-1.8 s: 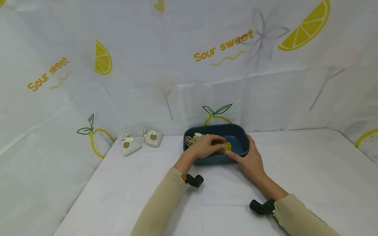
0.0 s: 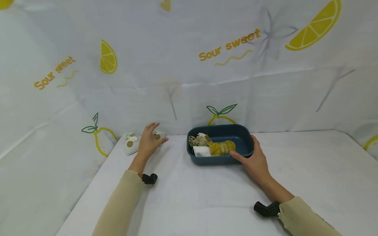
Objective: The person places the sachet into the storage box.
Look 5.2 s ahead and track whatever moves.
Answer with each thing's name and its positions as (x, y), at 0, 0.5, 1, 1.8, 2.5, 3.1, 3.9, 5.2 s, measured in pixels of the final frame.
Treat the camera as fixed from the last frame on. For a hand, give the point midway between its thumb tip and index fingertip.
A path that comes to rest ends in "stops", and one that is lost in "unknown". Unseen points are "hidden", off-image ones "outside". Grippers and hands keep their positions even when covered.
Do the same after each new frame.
white cloth sachet with flower and round tag: (158, 136) (158, 136) (159, 136) (163, 139) (165, 141) (165, 142) (165, 142) (187, 127)
left hand: (167, 131) (165, 132) (163, 133) (172, 138) (173, 141) (172, 141) (173, 141) (196, 126)

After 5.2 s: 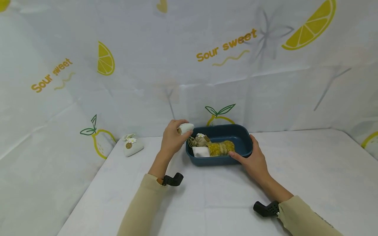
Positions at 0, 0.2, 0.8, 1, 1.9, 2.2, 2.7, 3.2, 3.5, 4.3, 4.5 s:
white cloth sachet with flower and round tag: (185, 128) (196, 126) (219, 123) (222, 123) (226, 133) (225, 135) (224, 138) (225, 139) (226, 139) (220, 139) (220, 139)
left hand: (195, 127) (205, 125) (228, 122) (231, 122) (233, 133) (232, 135) (231, 138) (232, 139) (230, 137) (193, 121) (184, 118)

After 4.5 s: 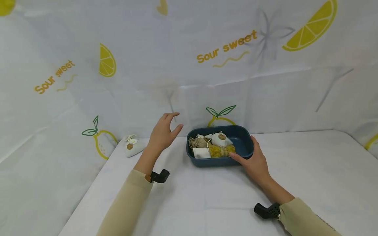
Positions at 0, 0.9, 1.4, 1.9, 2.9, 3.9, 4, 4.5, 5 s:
white cloth sachet with flower and round tag: (133, 147) (133, 147) (133, 147) (133, 147) (135, 146) (140, 142) (141, 140) (159, 132) (183, 131)
left hand: (185, 119) (147, 128) (146, 137) (144, 141) (144, 143) (150, 139) (152, 137) (171, 130) (193, 127)

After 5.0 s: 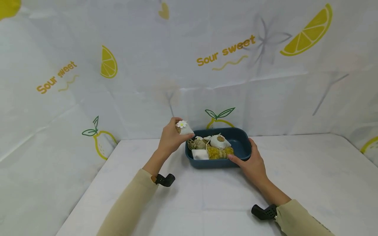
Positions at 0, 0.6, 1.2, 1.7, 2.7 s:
white cloth sachet with flower and round tag: (184, 129) (215, 130) (239, 131) (239, 138) hidden
left hand: (193, 129) (223, 129) (247, 130) (248, 138) unknown

